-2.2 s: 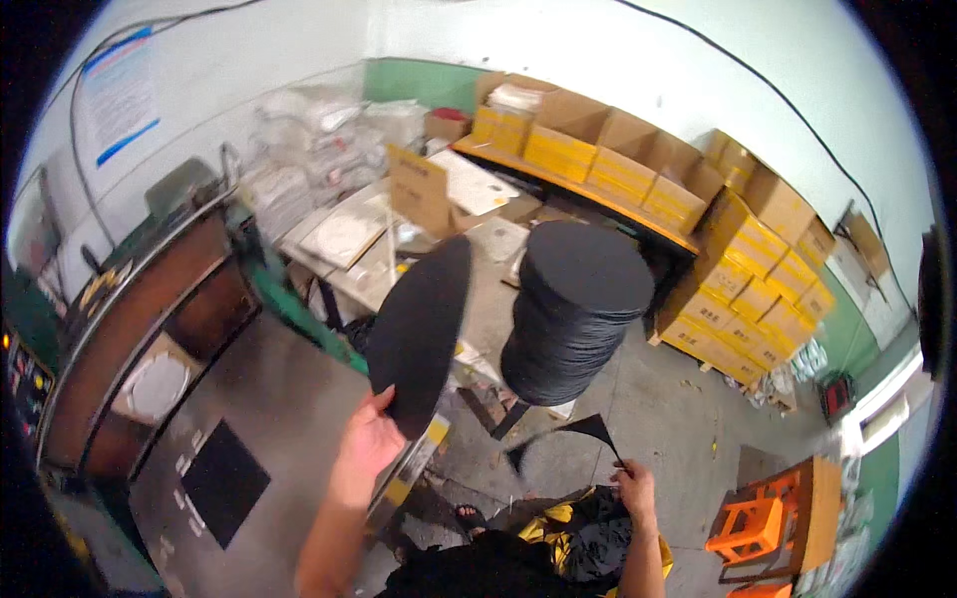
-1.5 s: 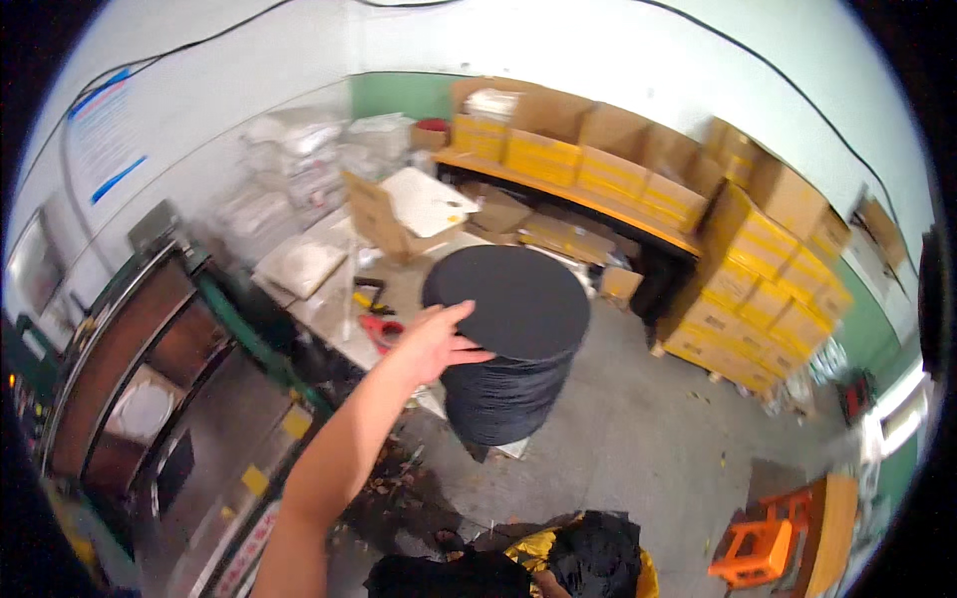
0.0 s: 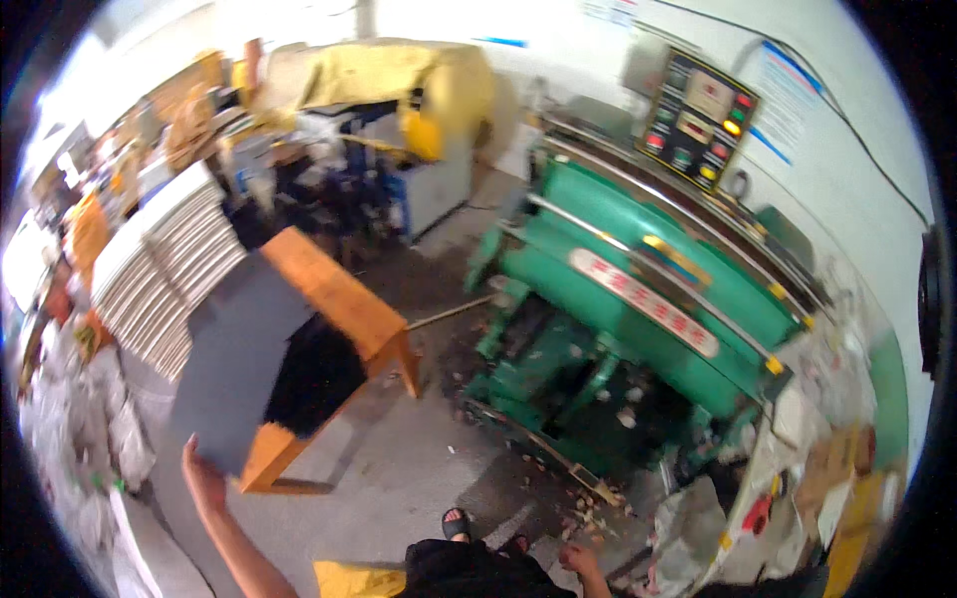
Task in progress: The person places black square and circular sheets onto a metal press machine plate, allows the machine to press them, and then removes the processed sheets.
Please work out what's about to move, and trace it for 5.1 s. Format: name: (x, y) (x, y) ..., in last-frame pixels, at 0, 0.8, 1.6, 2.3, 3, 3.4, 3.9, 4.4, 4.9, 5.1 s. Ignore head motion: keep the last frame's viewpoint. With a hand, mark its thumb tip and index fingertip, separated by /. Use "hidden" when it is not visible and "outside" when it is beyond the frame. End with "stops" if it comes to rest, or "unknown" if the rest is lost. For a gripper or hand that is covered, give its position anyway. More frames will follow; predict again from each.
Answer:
black sheet with round cut: (640, 342) (640, 342) (698, 355) (690, 493) (698, 536) hidden outside hidden hidden hidden
black sheet with round cut: (232, 389) (547, 423) (622, 377) (634, 352) (646, 348) stops
black sheet with round cut: hidden hidden hidden hidden hidden hidden hidden hidden (259, 310) (238, 340)
black offcut frame: hidden hidden hidden hidden (705, 588) outside hidden hidden hidden hidden
left hand: (193, 437)/(203, 432) (477, 453)/(470, 430) (596, 404)/(595, 397) (653, 388)/(655, 369) (695, 504)/(700, 502) (821, 559)/(822, 559) (814, 579)/(806, 584) (553, 479)/(552, 469) (219, 394)/(215, 399) (212, 415)/(213, 418)
right hand: (561, 550)/(558, 555) (696, 355)/(692, 367) (718, 396)/(712, 388) (701, 540)/(706, 530) outside/(667, 592) outside outside outside (576, 525)/(574, 525) (562, 503)/(560, 504)

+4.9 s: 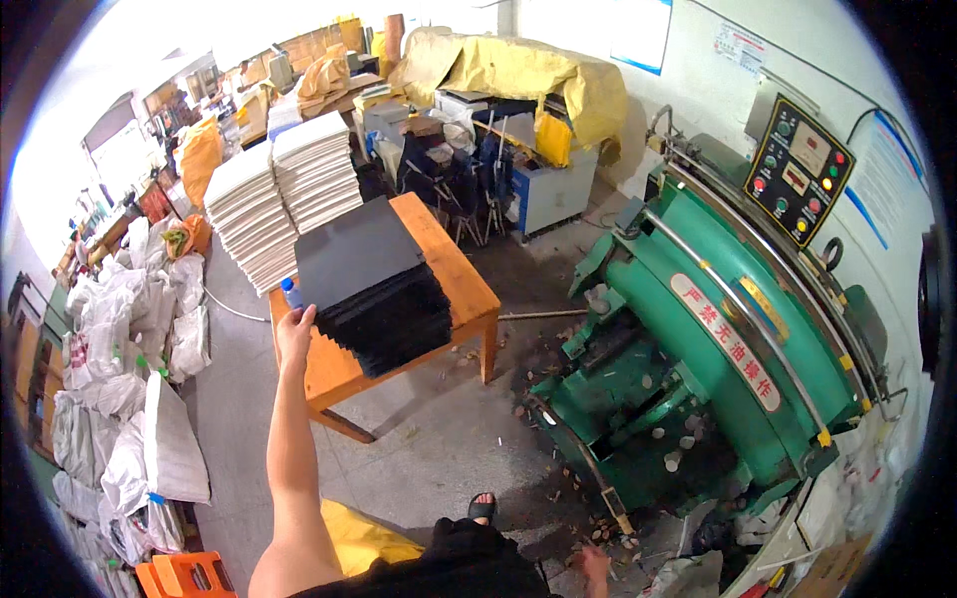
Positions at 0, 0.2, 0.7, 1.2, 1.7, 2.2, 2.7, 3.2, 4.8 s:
black sheet with round cut: (695, 387) (695, 387) (695, 387) (695, 387) (658, 388) (752, 452) (716, 530) (725, 550) hidden
black sheet with round cut: (356, 254) (328, 274) (318, 239) (601, 412) (581, 463) (664, 395) (670, 391) (710, 394) hidden
left hand: (296, 313)/(289, 317) (282, 329)/(282, 333) (277, 294)/(279, 284) (539, 409)/(545, 392) (530, 478)/(534, 463) (641, 416)/(636, 417) (686, 435)/(694, 411) (712, 504)/(710, 512) (683, 510)/(682, 514)
right hand: (575, 546)/(574, 545) (572, 517)/(570, 518) (601, 513)/(600, 515) (756, 429)/(750, 431) (679, 406)/(676, 408) (748, 497)/(744, 493) (703, 579)/(709, 572) outside outside

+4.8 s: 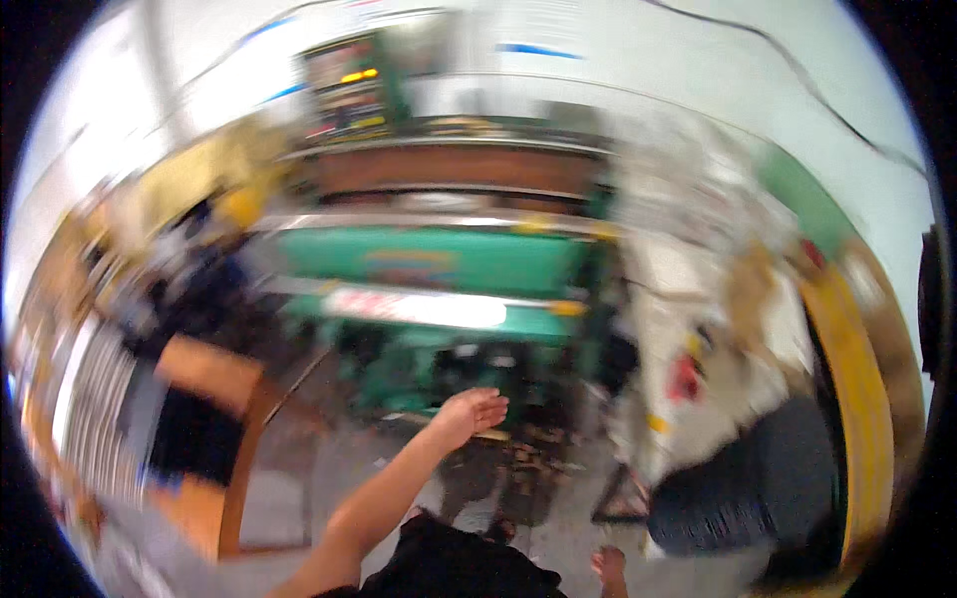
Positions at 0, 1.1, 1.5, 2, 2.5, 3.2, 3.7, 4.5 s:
black sheet with round cut: hidden hidden hidden (437, 301) (441, 290) (582, 377) (568, 400) (796, 404)
black sheet with round cut: hidden (172, 452) (167, 375) (365, 421) (416, 389) (436, 310) (433, 308) (435, 294)
left hand: (489, 391)/(500, 394) (154, 489)/(161, 487) (166, 426)/(173, 419) (313, 443)/(316, 429) (384, 416)/(389, 409) (480, 329)/(466, 310) (487, 322)/(477, 309) (726, 390)/(739, 378)
right hand: (595, 557)/(597, 557) (501, 486)/(503, 489) (417, 365)/(416, 357) (483, 297)/(491, 310) (478, 292)/(476, 291) (611, 410)/(619, 404) (584, 450)/(600, 436) outside

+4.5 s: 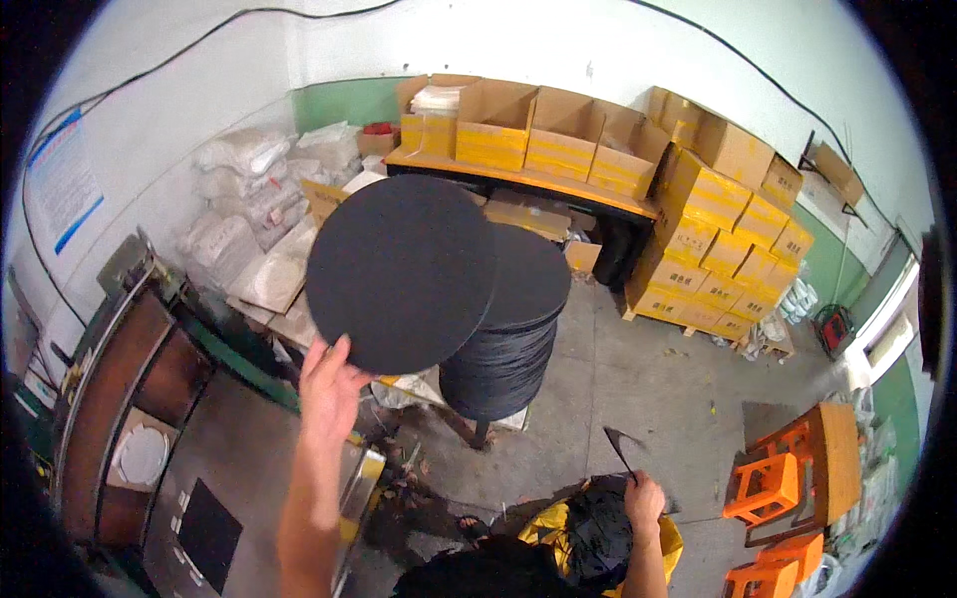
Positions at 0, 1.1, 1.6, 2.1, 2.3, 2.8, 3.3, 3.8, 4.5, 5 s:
black sheet with round cut: (401, 274) hidden hidden hidden hidden (519, 262) stops
black sheet with round cut: (208, 534) (208, 534) (208, 534) (208, 534) (208, 534) (208, 534) (206, 530) (212, 437) (283, 491) (310, 516)
black sheet with round cut: hidden hidden hidden hidden hidden outside outside (223, 531) (215, 534) (210, 526)
left hand: (344, 344)/(347, 320) outside unknown
right hand: (632, 481)/(635, 482) (493, 470)/(495, 468) (380, 552)/(383, 551) (415, 540)/(423, 538) (403, 550)/(410, 547) (199, 496)/(204, 498) (223, 502)/(228, 500) (269, 407)/(267, 402) (374, 475)/(365, 454) (407, 513)/(402, 502)

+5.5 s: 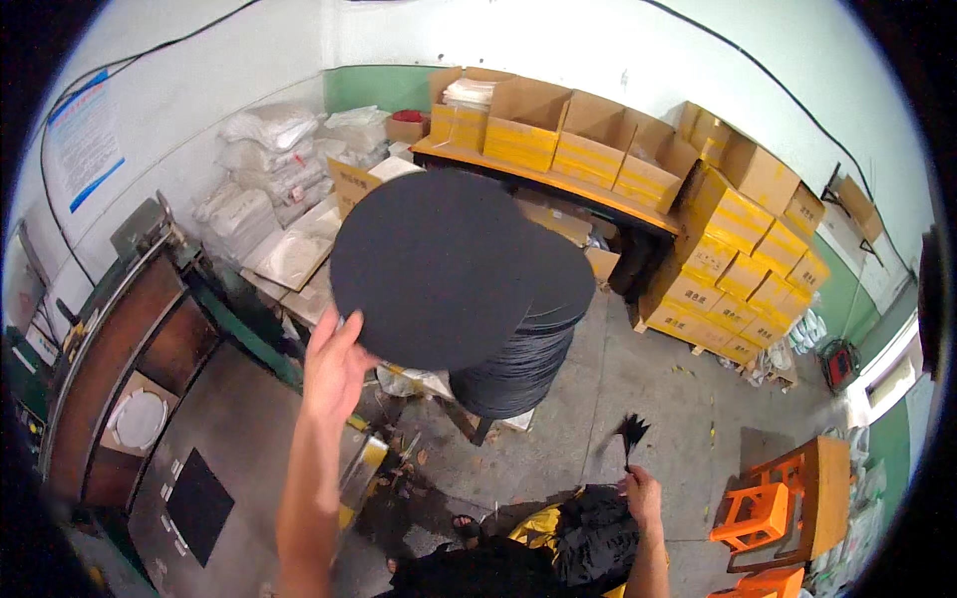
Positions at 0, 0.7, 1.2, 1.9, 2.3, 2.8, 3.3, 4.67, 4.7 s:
black sheet with round cut: (434, 269) (516, 269) hidden hidden hidden (533, 268) stops
black sheet with round cut: (199, 505) (199, 505) (199, 505) (199, 505) (199, 505) (199, 505) (191, 494) (328, 467) (318, 471)
black square sheet: hidden hidden hidden hidden hidden outside (265, 589) (192, 508) (192, 508)
left hand: (356, 318)/(360, 290) (456, 275)/(448, 278) outside unknown
right hand: (627, 478)/(624, 470) (543, 513)/(542, 511) (470, 485)/(474, 485) (384, 541)/(388, 539) (314, 570)/(317, 566) (194, 449)/(211, 447) (203, 469)/(205, 469) (376, 476)/(377, 451) (380, 479)/(382, 459)

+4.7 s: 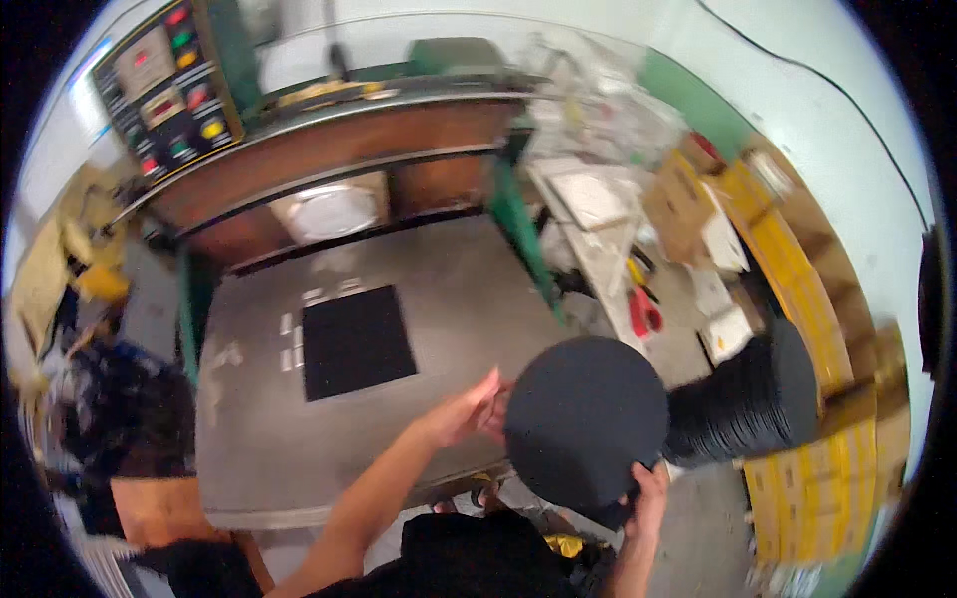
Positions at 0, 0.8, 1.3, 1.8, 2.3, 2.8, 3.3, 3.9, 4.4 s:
black sheet with round cut: (586, 422) (801, 347) (787, 378) (785, 370) (785, 370) (785, 370) (785, 370) hidden hidden
black square sheet: hidden hidden hidden hidden outside outside (159, 570) (385, 512) (386, 477)
left hand: (498, 380)/(509, 382) (769, 345)/(771, 333) (781, 364)/(773, 368) (429, 494)/(426, 486) outside outside outside (386, 568)/(379, 554) (383, 536)/(384, 522)
right hand: (642, 464)/(643, 446) (684, 585)/(683, 585) (571, 588)/(572, 588) (608, 484)/(606, 483) (488, 467)/(489, 468) (521, 490)/(527, 491) (413, 474)/(397, 457) (390, 323)/(396, 327) (382, 318)/(381, 317)

